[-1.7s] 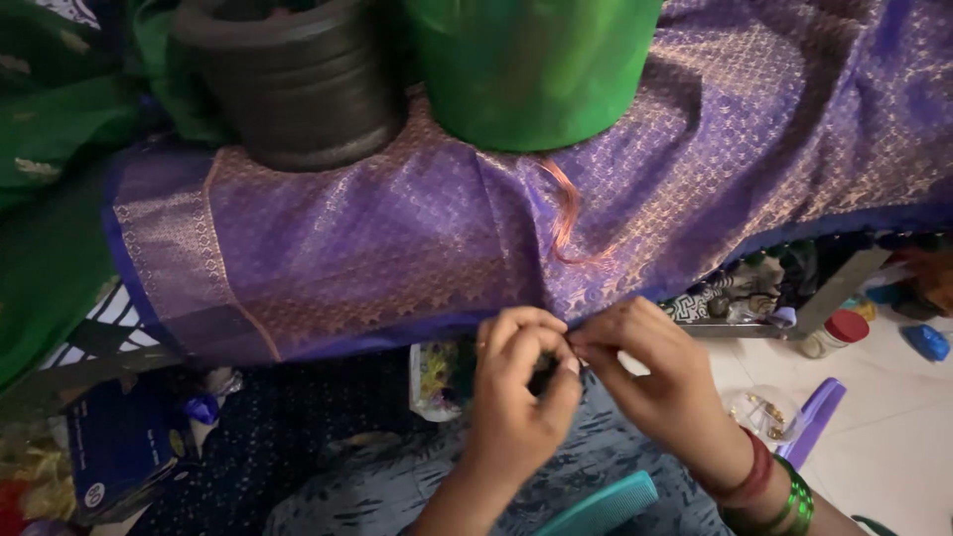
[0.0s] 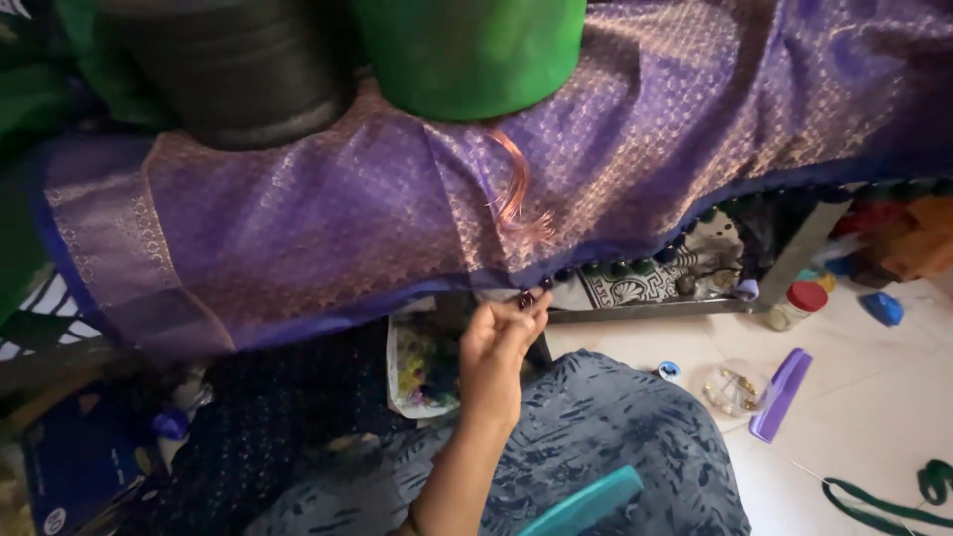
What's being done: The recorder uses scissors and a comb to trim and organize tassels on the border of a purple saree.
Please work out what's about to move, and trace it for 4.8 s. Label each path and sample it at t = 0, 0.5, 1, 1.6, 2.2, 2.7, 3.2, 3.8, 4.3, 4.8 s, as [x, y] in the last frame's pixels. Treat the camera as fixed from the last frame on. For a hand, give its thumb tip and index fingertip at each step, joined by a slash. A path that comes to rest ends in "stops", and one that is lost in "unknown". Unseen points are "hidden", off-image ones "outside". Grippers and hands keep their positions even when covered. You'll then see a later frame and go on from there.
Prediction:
black-handled scissors: hidden [654, 411] [675, 385] [663, 388] [655, 374] [668, 392] [686, 327] [632, 314] [678, 434] [642, 490]
blue thread bundle with needle: hidden [506, 343] [506, 323] [530, 354] [531, 343] [528, 340] [528, 343] [527, 354] [500, 428] [463, 472]
purple saree with gold pattern: [462, 201] [461, 197] [465, 193] [471, 192] [474, 192] [471, 192] [463, 192] [471, 194] [487, 176] [487, 176]
left hand: [526, 316]/[522, 322] [503, 330]/[500, 331] [494, 299]/[488, 279] [504, 278]/[526, 289] [508, 282]/[521, 297] [506, 277]/[522, 293] [527, 307]/[542, 305] [529, 315]/[544, 321] [508, 475]/[519, 492] outside

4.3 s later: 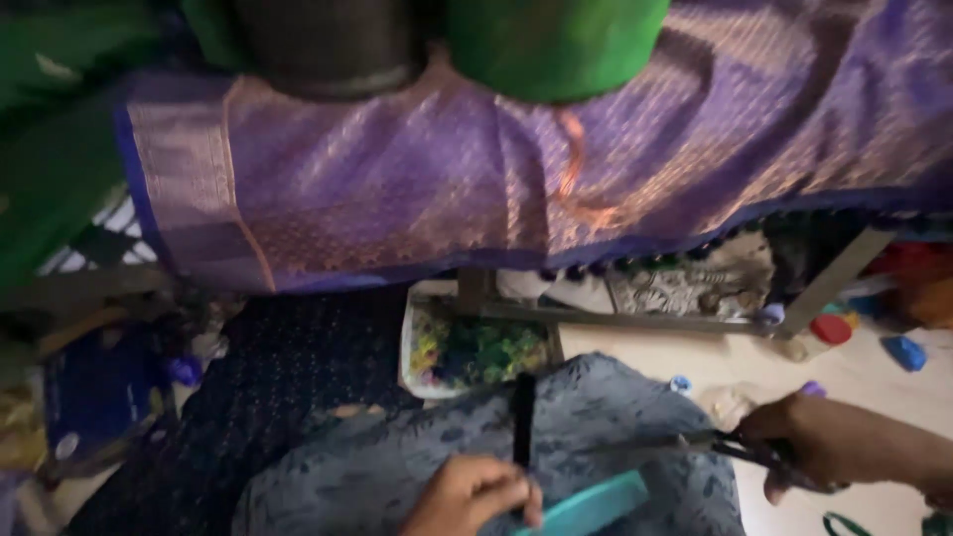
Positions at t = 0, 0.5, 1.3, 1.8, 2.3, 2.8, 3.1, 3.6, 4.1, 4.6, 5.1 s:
black-handled scissors: [692, 442] [655, 495] stops
blue thread bundle with needle: [524, 420] [478, 465] [753, 282] [668, 386] [706, 341] stops
green thread bundle with needle: hidden outside outside [435, 515] [543, 423] [787, 316] [617, 352] [593, 342] [571, 351] [572, 346] [563, 347]
purple saree with gold pattern: [514, 179] [514, 179] [514, 179] [514, 179] [514, 179] [514, 179] [564, 178] [571, 166] [556, 176] [545, 188] [540, 195]
left hand: [516, 476]/[525, 494] outside [443, 436]/[442, 433] [470, 511]/[465, 502] [573, 446]/[567, 419] [528, 386]/[518, 353] [550, 297]/[562, 304] [568, 320]/[572, 320] [569, 319]/[571, 313] [561, 322]/[563, 313] [557, 321]/[559, 317]
right hand: [766, 493]/[758, 462] [546, 380]/[530, 371] [807, 330]/[794, 304] [590, 447]/[565, 411] [590, 413]/[573, 410] [829, 308]/[807, 279] [617, 353]/[616, 343] [601, 336]/[594, 338] [591, 335]/[579, 339] [590, 338]/[581, 339] [581, 341]/[576, 333]

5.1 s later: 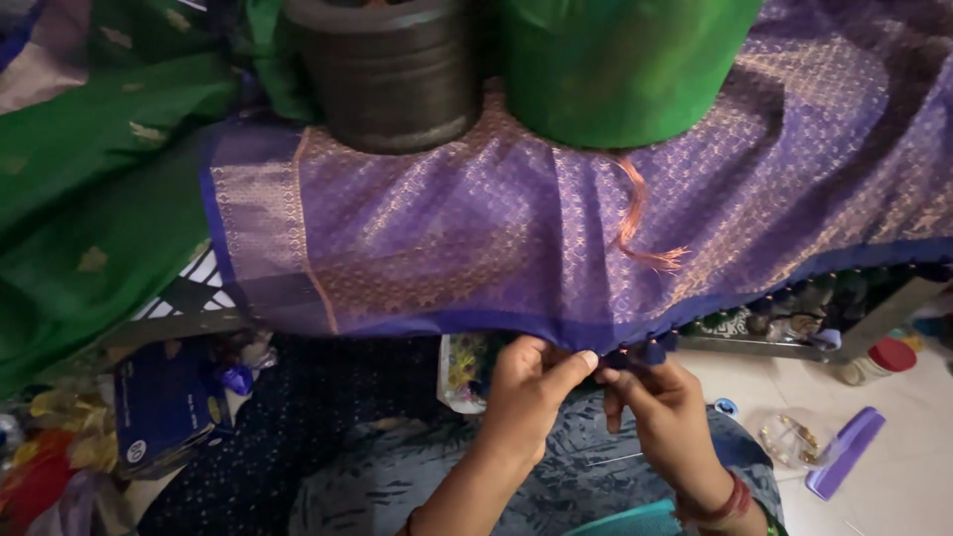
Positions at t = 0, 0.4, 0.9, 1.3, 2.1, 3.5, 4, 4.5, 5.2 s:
green thread bundle with needle: [593, 384] [595, 390] [571, 388] [624, 369] [620, 368] hidden [743, 449] [758, 404] [604, 380]
purple saree with gold pattern: [573, 238] [571, 238] [563, 235] [573, 246] [557, 236] [550, 237] [539, 235] [539, 235] [549, 244]
left hand: [587, 357]/[589, 352] [587, 360]/[591, 352] [582, 334]/[591, 371] [612, 352]/[615, 369] [583, 344]/[573, 383] [575, 336]/[591, 346] [601, 382]/[591, 373] [566, 478]/[549, 473] [597, 358]/[603, 351]
right hand: [613, 372]/[608, 364] [619, 369]/[607, 362] [596, 346]/[589, 346] [644, 350]/[652, 332] [658, 341]/[666, 341] unknown

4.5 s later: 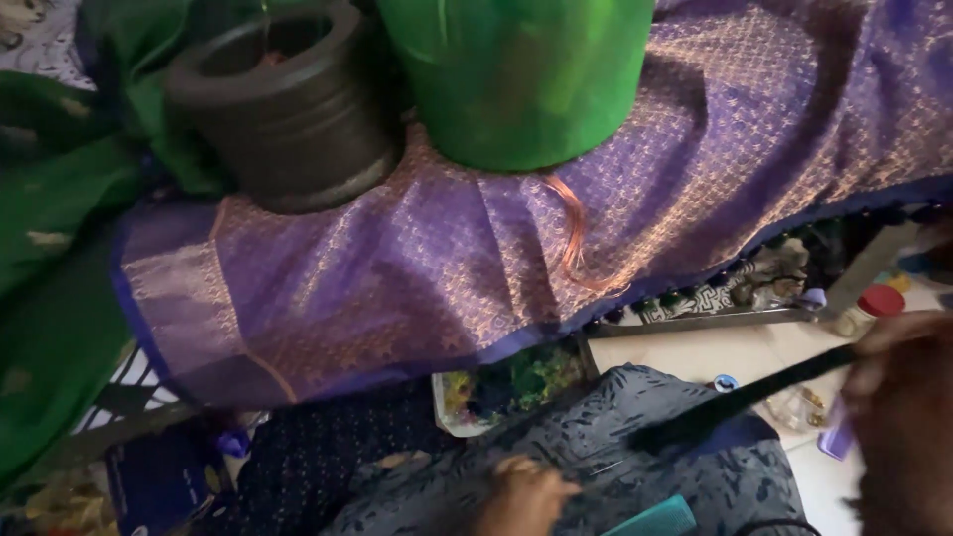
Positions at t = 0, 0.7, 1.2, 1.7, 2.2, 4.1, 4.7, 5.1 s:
green thread bundle with needle: [737, 402] [583, 398] [576, 405] [581, 418] [572, 403] hidden [544, 377] [558, 384]
purple saree with gold pattern: [503, 256] [509, 264] [507, 264] [523, 257] [531, 257] [519, 258] [493, 257] [512, 249]
left hand: [573, 493]/[556, 490] [571, 376]/[576, 367] [567, 377]/[574, 364] [571, 373]/[562, 395] [573, 364]/[585, 372] [566, 378]/[573, 361] [542, 376]/[553, 371] [561, 352]/[565, 352]
right hand: [918, 345]/[873, 344] [602, 375]/[595, 379] [597, 381]/[588, 378] [634, 388]/[653, 385] [596, 380]/[599, 368] unknown

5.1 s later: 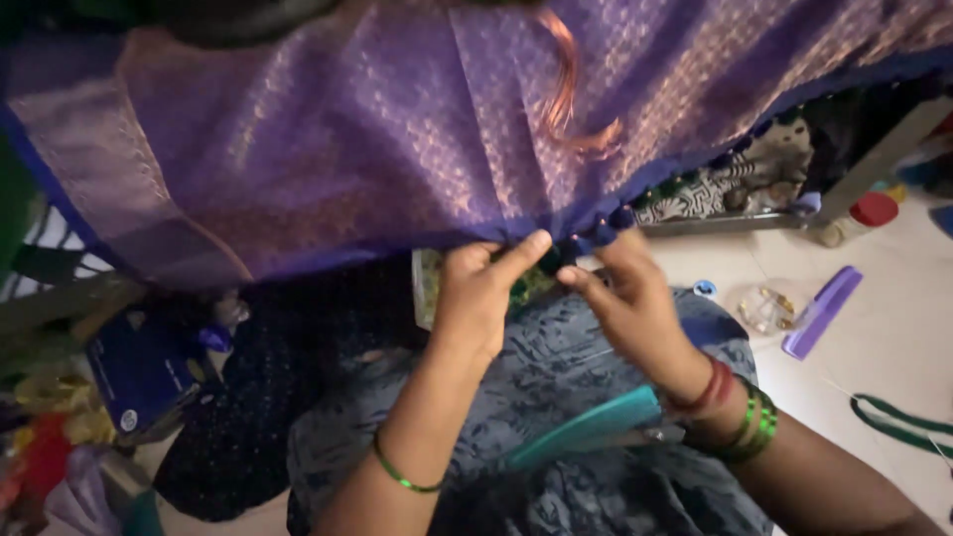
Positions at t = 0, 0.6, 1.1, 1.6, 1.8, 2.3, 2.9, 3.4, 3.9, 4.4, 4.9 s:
teal comb: [588, 426] [545, 447] [680, 260] [706, 202] [689, 241] [704, 193] [673, 245] [748, 269] [704, 258] [671, 258] [620, 373]
green thread bundle with needle: [536, 275] [524, 260] [528, 256] [529, 256] [529, 257] [529, 260] [530, 264] [539, 281] [548, 284] [537, 260] [541, 253]
purple saree with gold pattern: [491, 127] [479, 98] [473, 113] [474, 111] [471, 114] [480, 115] [477, 127] [474, 118] [473, 126] stops
left hand: [540, 240]/[545, 242] [528, 208]/[533, 210] [532, 219]/[541, 216] [535, 225]/[544, 233] [531, 226]/[542, 228] [535, 230]/[547, 241] [533, 234]/[538, 229] [539, 238]/[537, 219] [535, 240]/[536, 216] [537, 232]/[545, 226] [543, 261]/[560, 266]
right hand: [563, 277]/[568, 265] [592, 435]/[568, 421] [645, 283]/[606, 264] [641, 250]/[611, 223] [648, 274]/[612, 251] [650, 239]/[619, 219] [652, 281]/[595, 252] [685, 274]/[695, 269] [664, 274]/[679, 264] [652, 303]/[591, 262] [602, 282]/[588, 268]

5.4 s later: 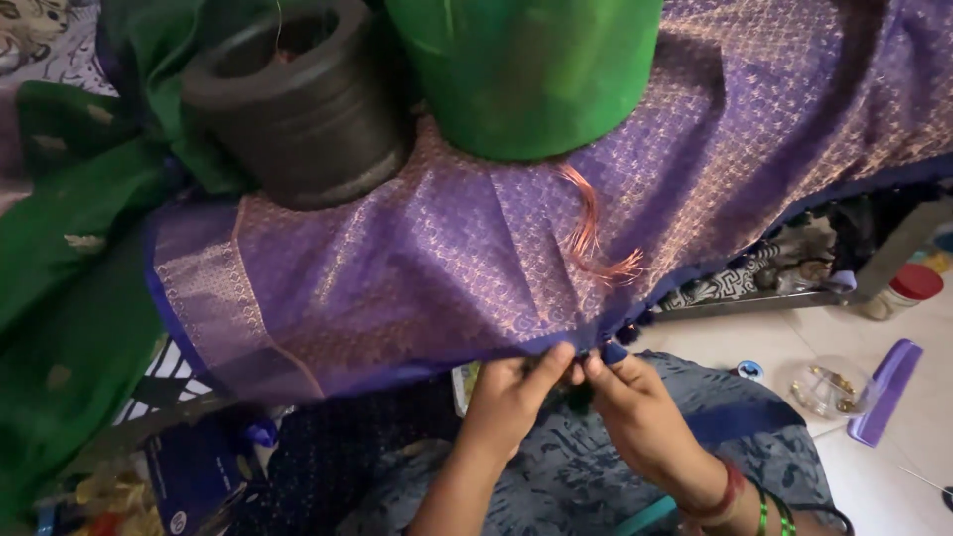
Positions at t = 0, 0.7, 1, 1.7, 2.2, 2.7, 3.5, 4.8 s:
green thread bundle with needle: [578, 390] [582, 366] [577, 393] [584, 394] [587, 377] [583, 396] [572, 372] hidden
purple saree with gold pattern: [521, 253] [521, 268] [518, 272] [518, 282] [515, 270] [521, 262] [512, 261] [525, 254]
left hand: [563, 353]/[572, 358] [553, 358]/[565, 343] [563, 365]/[574, 350] [565, 384]/[577, 389] [578, 353]/[584, 364] [562, 358]/[559, 359] [569, 350]/[571, 348] [578, 359]/[590, 371]
right hand: [592, 363]/[574, 373] [584, 367]/[587, 385] [591, 398]/[584, 428] [578, 351]/[572, 334] [595, 371]/[581, 347] [587, 357]/[575, 372] [637, 291]/[640, 267] [593, 442]/[547, 388]

